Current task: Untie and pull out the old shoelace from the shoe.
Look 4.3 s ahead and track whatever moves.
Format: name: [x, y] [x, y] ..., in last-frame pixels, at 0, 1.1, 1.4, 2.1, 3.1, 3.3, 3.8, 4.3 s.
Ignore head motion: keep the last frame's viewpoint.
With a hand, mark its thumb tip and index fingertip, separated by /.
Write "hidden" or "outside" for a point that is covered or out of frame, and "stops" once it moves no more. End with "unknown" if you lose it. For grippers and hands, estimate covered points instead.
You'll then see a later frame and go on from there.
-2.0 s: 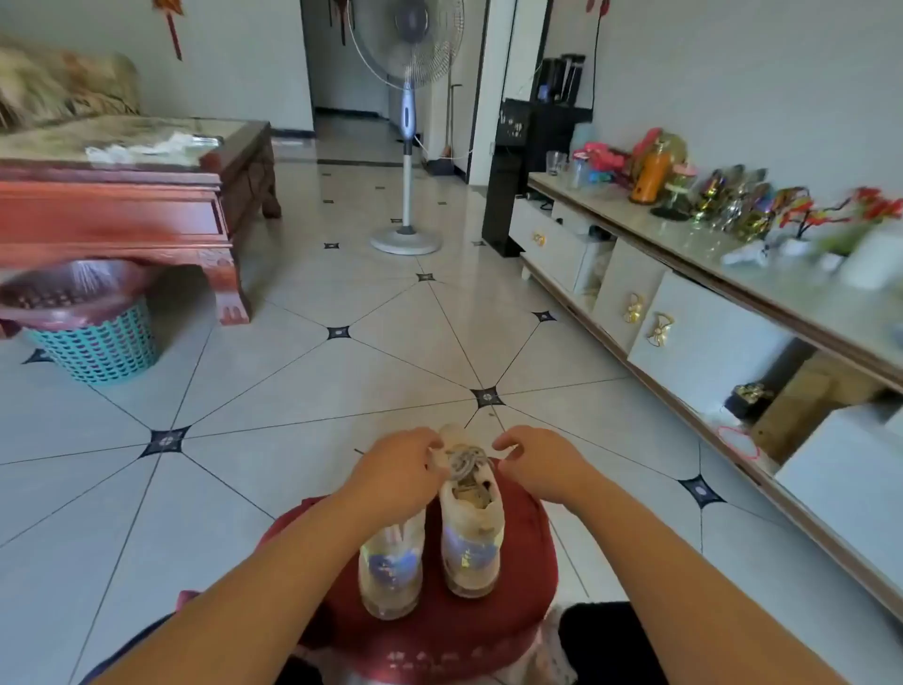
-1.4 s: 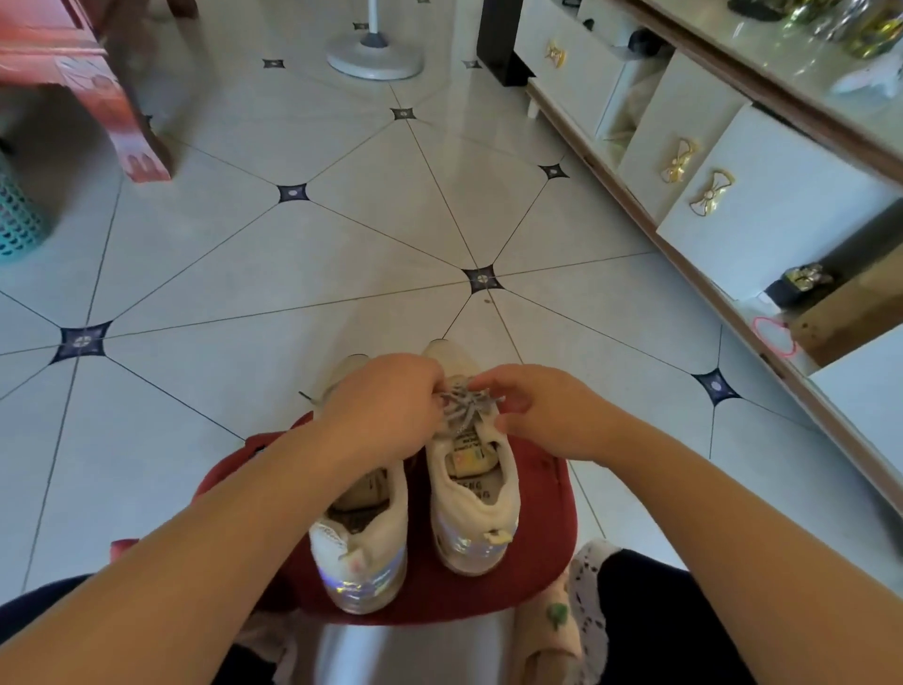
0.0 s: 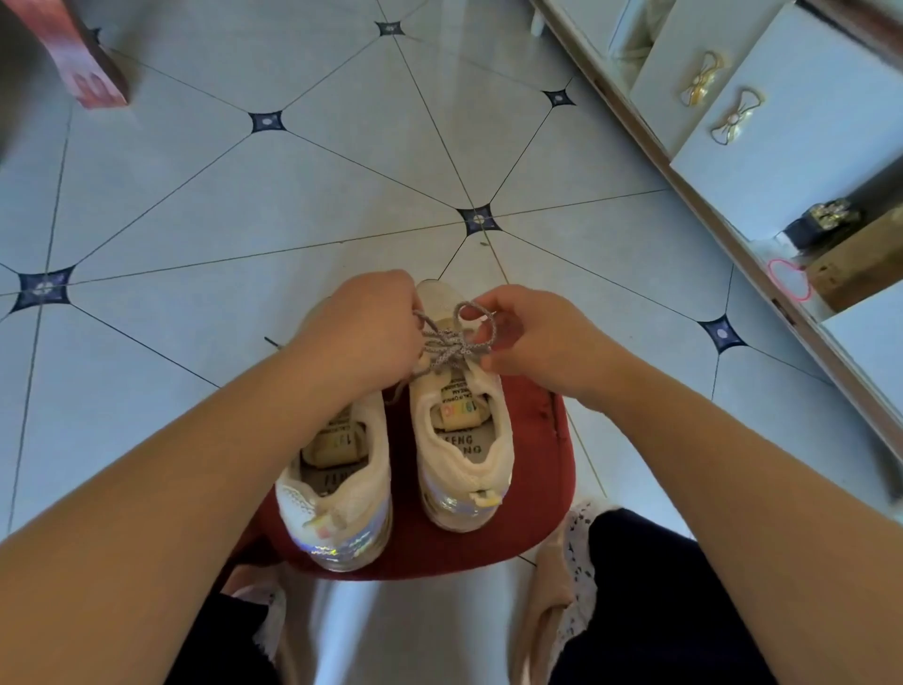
cream sneaker with shiny heel: [460, 417] [463, 414] [466, 413] [471, 416] [468, 416] [468, 416] [463, 415] [476, 475]
gray shoelace: [451, 343] [509, 377] [501, 395] [494, 355] [463, 351] [470, 356] [458, 354] [482, 400]
left hand: [407, 319]/[416, 318] [464, 340]/[470, 347] [455, 333]/[457, 346] [457, 322]/[456, 340] [447, 325]/[445, 291] [472, 343]/[478, 329] [442, 353]/[447, 361] [499, 413]/[485, 384]
right hand: [480, 362]/[458, 317] [552, 323]/[533, 307] [466, 373]/[462, 338] [502, 325]/[499, 336] [493, 352]/[495, 339] [457, 370]/[477, 349] [479, 361]/[485, 369] [492, 430]/[497, 445]

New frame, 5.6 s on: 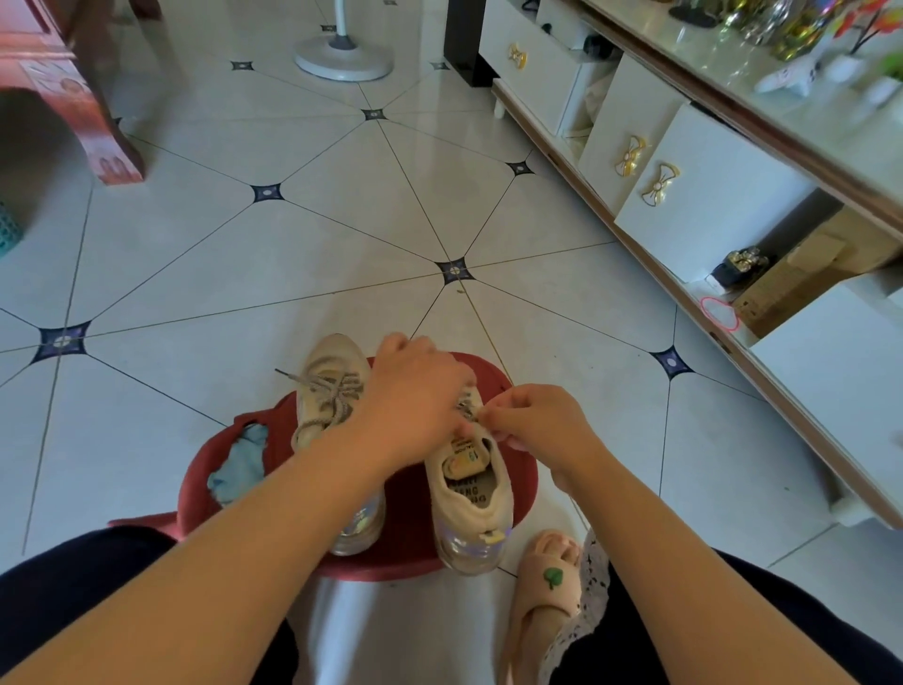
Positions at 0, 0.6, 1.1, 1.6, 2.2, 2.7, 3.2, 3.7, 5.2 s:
cream sneaker with shiny heel: [468, 477] [465, 466] [471, 466] [460, 474] [457, 465] [465, 469] [437, 480] stops
gray shoelace: [467, 410] [452, 406] [452, 404] [455, 411] [423, 414] [373, 375] [450, 408] [450, 409] [446, 403]
left hand: [481, 420]/[471, 381] [444, 407]/[438, 357] [429, 362]/[436, 368] [465, 419]/[458, 381] [402, 392]/[406, 387] [468, 436]/[442, 415] [452, 422]/[427, 403] [455, 410]/[443, 398] [436, 395]/[434, 385]
right hand: [480, 417]/[481, 419] [481, 415]/[482, 420] [490, 414]/[490, 422] [468, 416]/[470, 420] [482, 418]/[485, 428] [459, 413]/[444, 404] [472, 430]/[464, 423] [449, 425]/[453, 419] [448, 420]/[461, 415]

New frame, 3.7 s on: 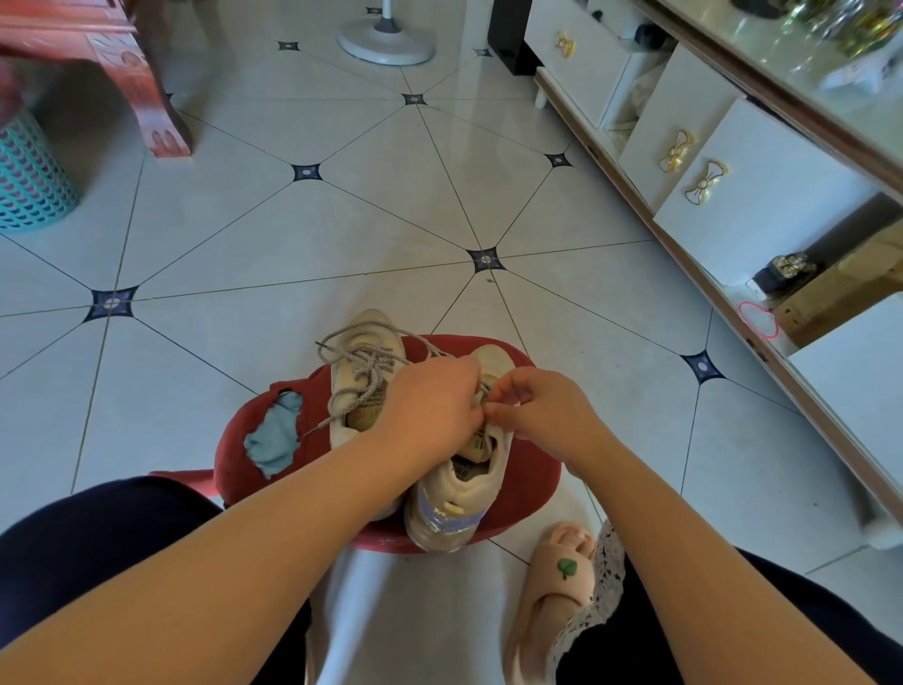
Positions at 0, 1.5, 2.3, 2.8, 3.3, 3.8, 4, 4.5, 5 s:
cream sneaker with shiny heel: [463, 458] [464, 454] [465, 445] [461, 451] [455, 442] [455, 445] [456, 443] [461, 431] [481, 423]
gray shoelace: [481, 390] [477, 384] [488, 386] [470, 383] [492, 393] [478, 379] [479, 375] [461, 364] [454, 359]
left hand: [486, 391]/[475, 379] [469, 375]/[468, 365] [452, 373]/[452, 364] [454, 375]/[455, 362] [435, 372]/[440, 362] [468, 375]/[479, 367] [457, 365]/[464, 360] [450, 361]/[444, 351] [422, 319]/[425, 325]
right hand: [480, 405]/[484, 400] [479, 400]/[491, 397] [522, 368]/[523, 375] [470, 394]/[483, 392] [535, 339]/[536, 341] [481, 396]/[481, 408] [491, 388]/[490, 406] [495, 386]/[494, 407] [520, 388]/[525, 409]

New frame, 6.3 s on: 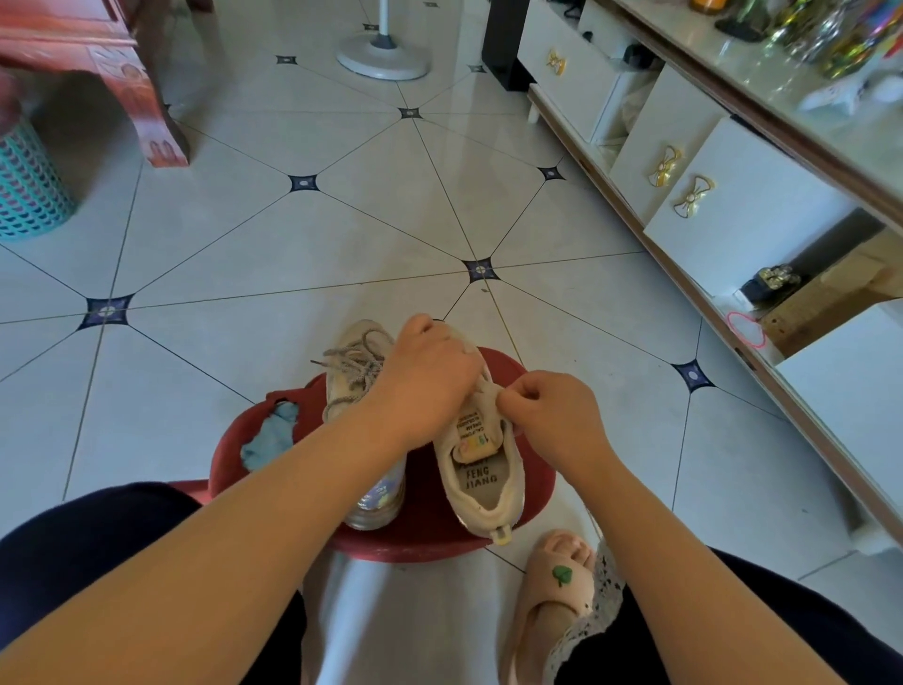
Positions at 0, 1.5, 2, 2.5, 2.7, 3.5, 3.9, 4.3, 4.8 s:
cream sneaker with shiny heel: [477, 443] [478, 432] [481, 434] [468, 447] [468, 430] [466, 433] [463, 431] [456, 429] [462, 434]
gray shoelace: [480, 373] [472, 374] [473, 377] [461, 386] [492, 376] [458, 368] [471, 375] [512, 376] [462, 374]
left hand: [464, 366]/[474, 369] [454, 377]/[455, 364] [465, 384]/[457, 392] [462, 385]/[443, 399] [433, 374]/[425, 398] [452, 371]/[444, 386] [444, 374]/[441, 382] [429, 374]/[426, 387] [450, 376]/[445, 384]
right hand: [504, 397]/[505, 415] [516, 403]/[514, 422] [518, 398]/[514, 405] [461, 398]/[460, 399] [539, 376]/[537, 375] [461, 367]/[460, 374] [481, 376]/[477, 351] [583, 341]/[576, 346] [466, 384]/[485, 395]

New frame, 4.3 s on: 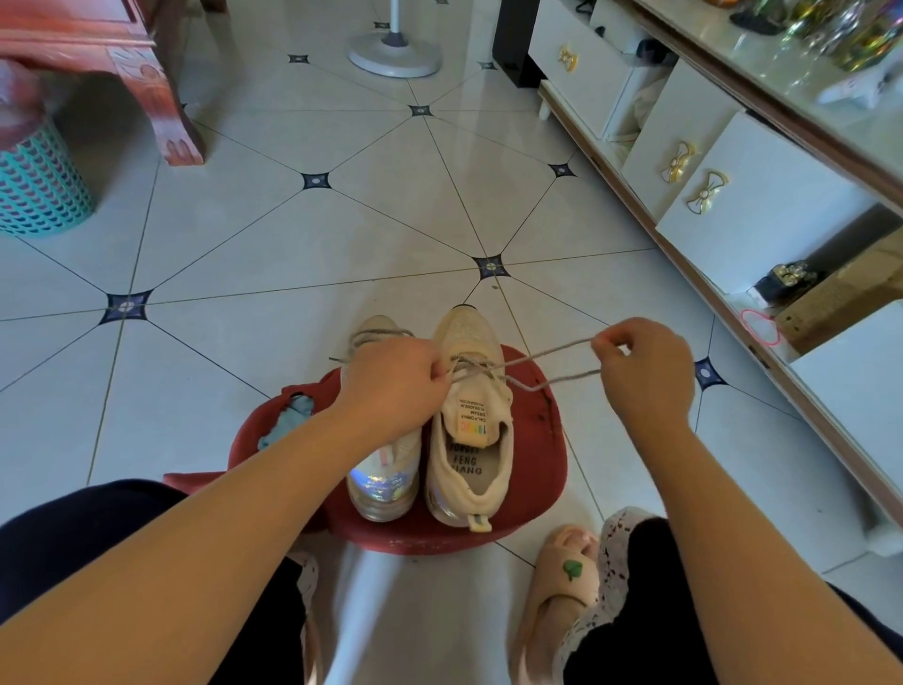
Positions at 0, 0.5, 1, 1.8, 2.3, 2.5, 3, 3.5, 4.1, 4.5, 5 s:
cream sneaker with shiny heel: [470, 421] [476, 426] [478, 424] [468, 421] [468, 425] [464, 432] [470, 440] [478, 435] [471, 438] [471, 438] [482, 426]
gray shoelace: [525, 370] [477, 367] [489, 366] [510, 376] [469, 368] [468, 371] [481, 378] [473, 368] [477, 372] [482, 363] [431, 360]
left hand: [444, 367]/[441, 379] [464, 369]/[460, 377] [464, 367]/[460, 381] [445, 365]/[439, 381] [445, 375]/[440, 386] [433, 375]/[430, 381] [483, 362]/[486, 366] [443, 344]/[449, 347] [473, 354]/[467, 360] [490, 372]/[486, 344] [378, 294]/[394, 300]
right hand: [597, 335]/[590, 340] [480, 377]/[499, 387] [506, 363]/[506, 345] [535, 352]/[558, 327] [480, 381]/[486, 397] [498, 388]/[497, 408] [499, 387]/[492, 404] [515, 394]/[516, 411] [503, 389]/[502, 409] [500, 382]/[502, 401] [519, 387]/[517, 407]

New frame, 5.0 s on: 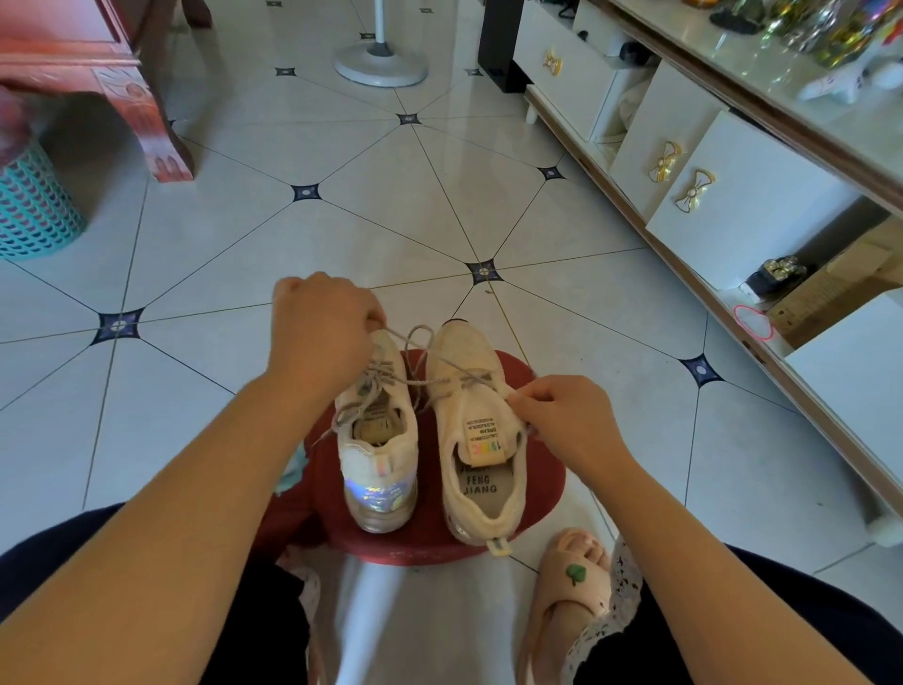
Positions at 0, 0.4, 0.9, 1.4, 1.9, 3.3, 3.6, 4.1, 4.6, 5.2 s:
cream sneaker with shiny heel: [477, 435] [467, 447] [470, 446] [470, 438] [467, 454] [479, 431] [470, 469] [472, 469] [473, 471] [466, 462]
gray shoelace: [423, 370] [472, 382] [469, 378] [438, 370] [480, 377] [466, 366] [466, 403] [463, 399] [465, 402] [490, 400]
left hand: [368, 306]/[384, 312] [467, 371]/[471, 368] [469, 370]/[467, 342] [383, 314]/[405, 317] [495, 381]/[477, 371] [456, 357]/[459, 365] [472, 377]/[452, 358] [451, 396]/[445, 405] [452, 399]/[457, 401] [444, 394]/[452, 396]
right hand: [513, 394]/[512, 414] [489, 392]/[487, 413] [496, 393]/[498, 414] [502, 396]/[499, 415] [486, 388]/[492, 416] [508, 391]/[506, 410] [501, 417]/[506, 439] [465, 396]/[456, 386] [472, 381]/[467, 375] [539, 395]/[526, 400]

